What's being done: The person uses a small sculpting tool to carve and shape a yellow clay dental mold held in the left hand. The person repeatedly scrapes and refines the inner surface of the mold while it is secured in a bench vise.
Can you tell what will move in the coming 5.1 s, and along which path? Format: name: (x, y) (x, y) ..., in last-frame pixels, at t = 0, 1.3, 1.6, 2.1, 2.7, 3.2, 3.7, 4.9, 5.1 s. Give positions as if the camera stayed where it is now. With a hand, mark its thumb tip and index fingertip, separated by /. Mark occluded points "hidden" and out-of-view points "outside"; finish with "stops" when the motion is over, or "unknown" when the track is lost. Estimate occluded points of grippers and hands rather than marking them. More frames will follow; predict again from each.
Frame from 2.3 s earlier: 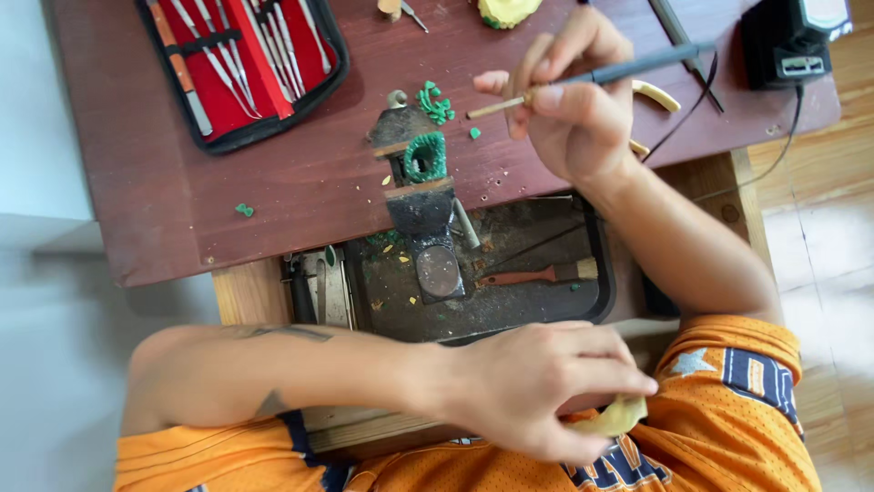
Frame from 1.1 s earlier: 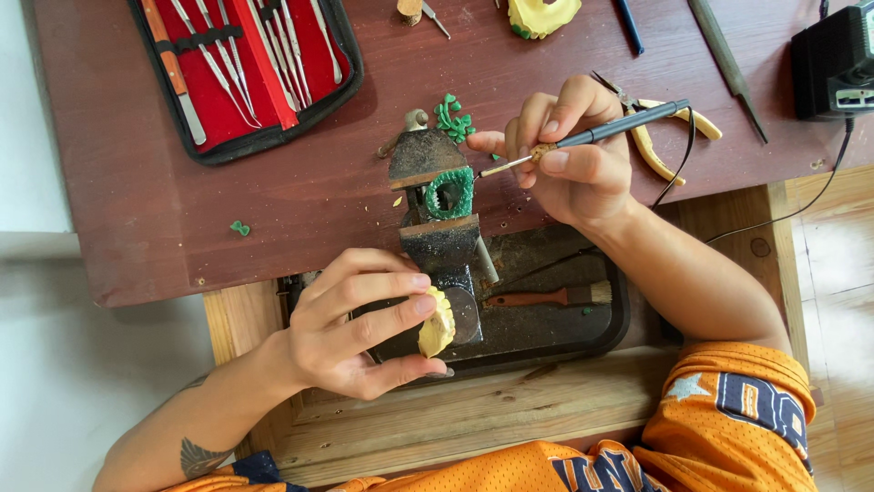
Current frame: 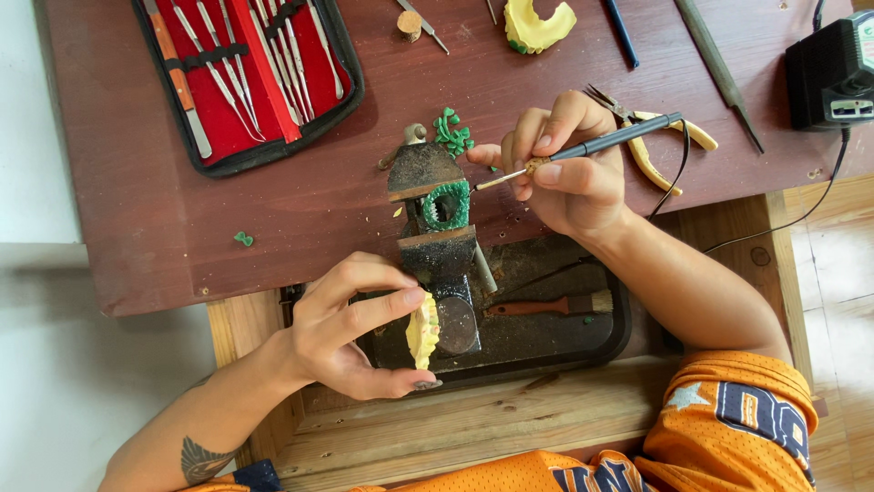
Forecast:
yellow dental mold: (423, 329) (405, 322) stops
corded wax sculpting pen: (580, 150) (597, 216) (582, 281) (579, 288) (579, 290) (579, 291) (581, 288) (579, 287) (581, 280)
left hand: (433, 375)/(415, 298) (378, 369)/(414, 282) (374, 352)/(416, 280) (370, 372)/(417, 279) (371, 373)/(416, 280) (372, 369)/(416, 280) stops
right hand: (537, 176)/(550, 155) (540, 247)/(555, 233) (505, 307)/(522, 300) (494, 306)/(518, 306) (493, 305)/(512, 307) (497, 306)/(519, 308) (500, 307)/(522, 302) (498, 306)/(518, 301) (500, 299)/(522, 294)

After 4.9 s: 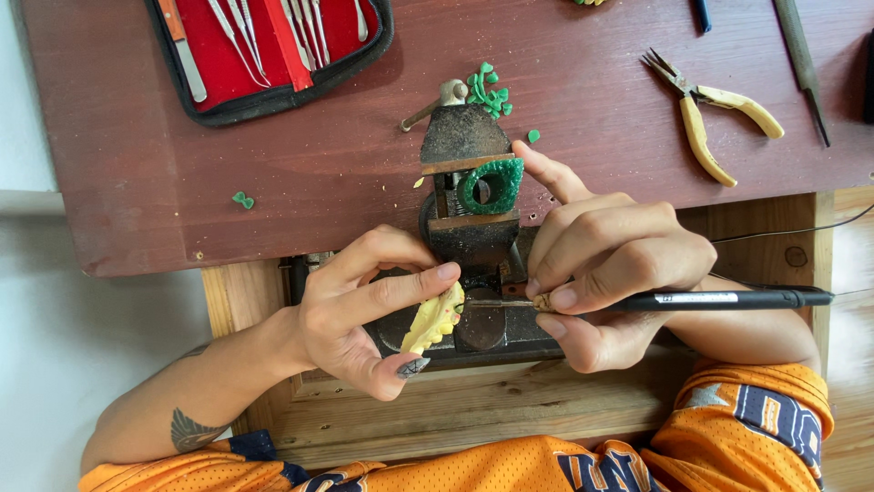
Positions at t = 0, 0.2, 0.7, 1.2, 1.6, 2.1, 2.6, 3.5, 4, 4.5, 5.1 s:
corded wax sculpting pen: (649, 301) (651, 293) (655, 296) (652, 298) (652, 293) (649, 295) (650, 295) (650, 291) (651, 290) (701, 212) (679, 136)
left hand: (398, 375)/(449, 272) (401, 372)/(447, 269) (425, 364)/(444, 271) (423, 365)/(445, 271) (426, 365)/(445, 271) (429, 368)/(445, 273) (429, 367)/(445, 272) (433, 367)/(445, 274) (433, 368)/(445, 274) (420, 360)/(441, 296) (416, 360)/(443, 304)
right hand: (545, 311)/(569, 307) (548, 303)/(575, 301) (546, 301)/(572, 300) (547, 307)/(571, 304) (548, 300)/(575, 299) (546, 305)/(572, 302) (547, 306)/(572, 306) (550, 302)/(571, 301) (550, 301)/(572, 301) (630, 247)/(651, 220) (630, 163)/(646, 132)

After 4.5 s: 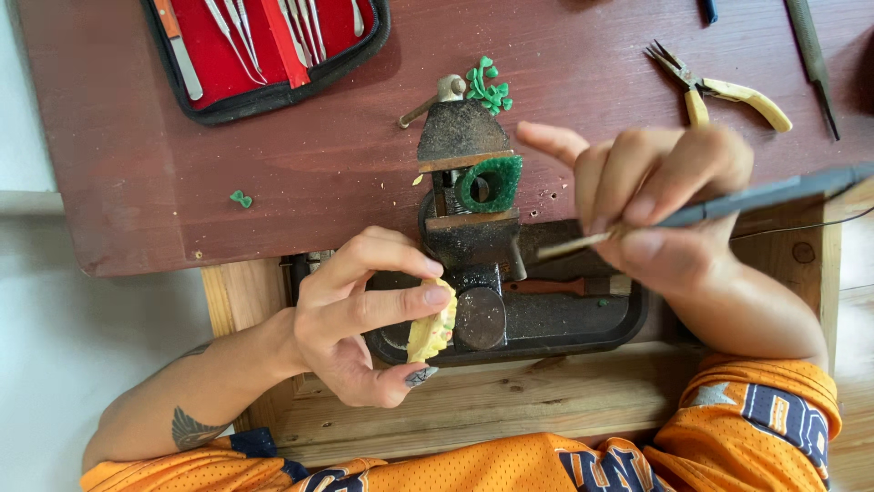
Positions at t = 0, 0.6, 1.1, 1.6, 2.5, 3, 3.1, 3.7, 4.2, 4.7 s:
yellow dental mold: (433, 321) (433, 325) (431, 313) (439, 306) (441, 306) stops
corded wax sculpting pen: (703, 212) (682, 133) (665, 138) (662, 136) (662, 136) (663, 134) (663, 135) (666, 152) (663, 279) (659, 277)
left hand: (418, 362)/(438, 297) (414, 362)/(440, 305) (428, 355)/(424, 279) (443, 344)/(432, 302) (442, 345)/(438, 299) (446, 345)/(440, 300) (444, 342)/(440, 300) (446, 345)/(437, 295) (448, 344)/(442, 287) (447, 342)/(443, 288)
right hand: (631, 247)/(652, 220) (632, 160)/(648, 129) (615, 164)/(638, 132) (612, 163)/(633, 133) (613, 162)/(631, 132) (614, 161)/(633, 131) (614, 161)/(631, 129) (619, 181)/(632, 150) (556, 308)/(578, 295) (547, 306)/(567, 297)

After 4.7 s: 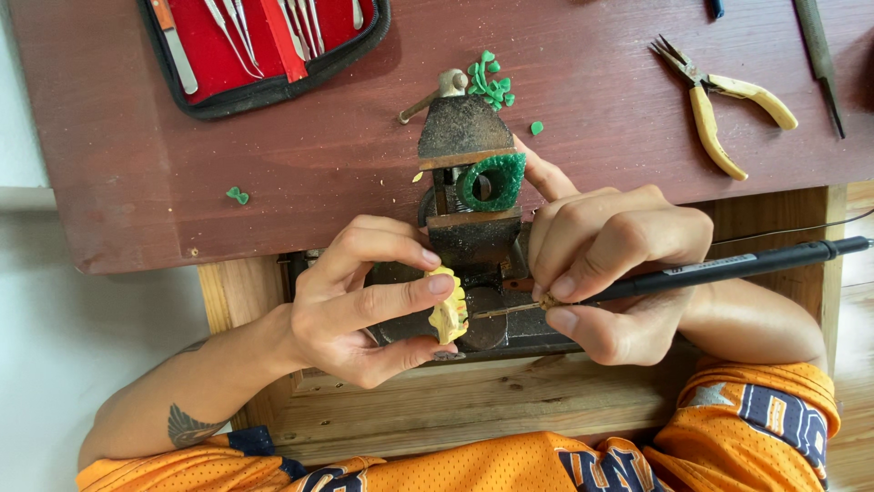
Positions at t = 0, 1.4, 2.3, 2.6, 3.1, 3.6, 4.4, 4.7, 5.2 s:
yellow dental mold: (448, 305) (449, 305) (424, 284) (422, 277) (419, 268) stops
corded wax sculpting pen: (666, 279) (671, 275) (660, 136) stops
left hand: (449, 342)/(444, 289) (450, 344)/(442, 289) (434, 328)/(417, 281) (431, 315)/(422, 285) (429, 299)/(418, 275) (430, 299)/(421, 272) (433, 297)/(428, 281) (435, 297)/(430, 281) (431, 301)/(428, 274)
right hand: (551, 307)/(572, 298) (557, 302)/(580, 290) (622, 164)/(634, 134) (612, 160)/(629, 131) stops

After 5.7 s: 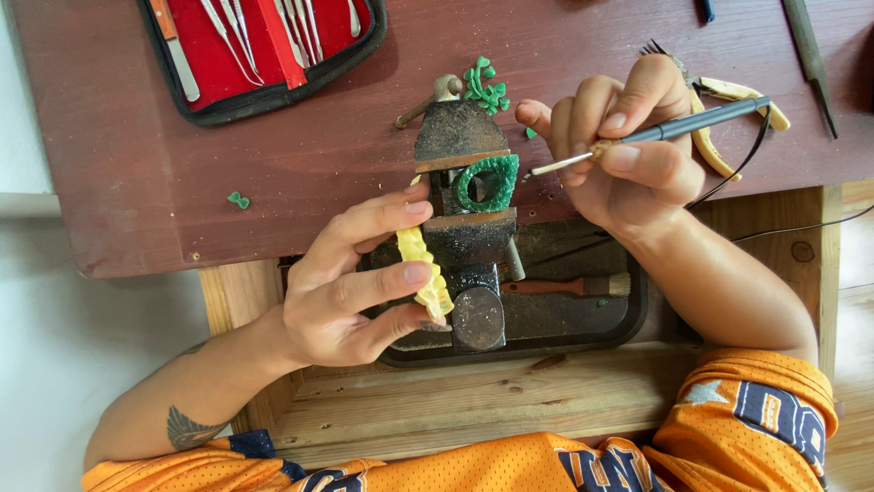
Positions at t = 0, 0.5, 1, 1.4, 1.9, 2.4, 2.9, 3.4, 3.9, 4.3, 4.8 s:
corded wax sculpting pen: (647, 135) (633, 249) (623, 244) (622, 244) (623, 244) (621, 243) (623, 243) (619, 242) stops
right hand: (605, 161)/(624, 134) (553, 287)/(569, 263) (540, 275)/(556, 256) (540, 277)/(552, 257) (538, 277)/(550, 258) (540, 278)/(552, 259) (539, 276)/(555, 257) stops

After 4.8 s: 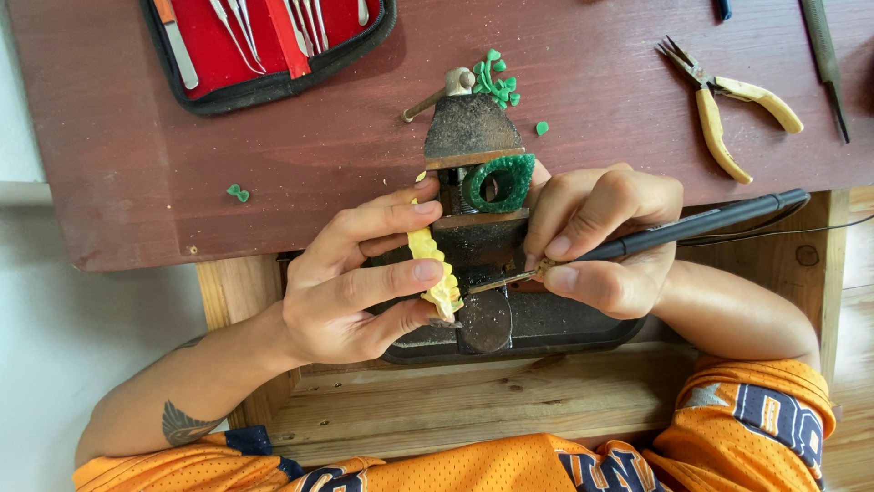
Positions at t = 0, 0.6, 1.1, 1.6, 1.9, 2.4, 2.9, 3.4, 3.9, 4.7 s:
yellow dental mold: (434, 272) (435, 272) (398, 256) (400, 275) stops
corded wax sculpting pen: (632, 242) (635, 237) (668, 153) stops
left hand: (428, 307)/(432, 269) (428, 306)/(432, 268) (415, 282)/(400, 262) (405, 293)/(408, 274) (404, 291)/(410, 274) (411, 298)/(415, 273) stops
right hand: (549, 275)/(567, 253) (554, 269)/(573, 246) (628, 174)/(636, 147) (617, 174)/(632, 147) (618, 173)/(633, 146) (614, 175)/(631, 147) (616, 175)/(631, 147) (615, 175)/(630, 148) (615, 173)/(632, 146) (625, 172)/(635, 144)

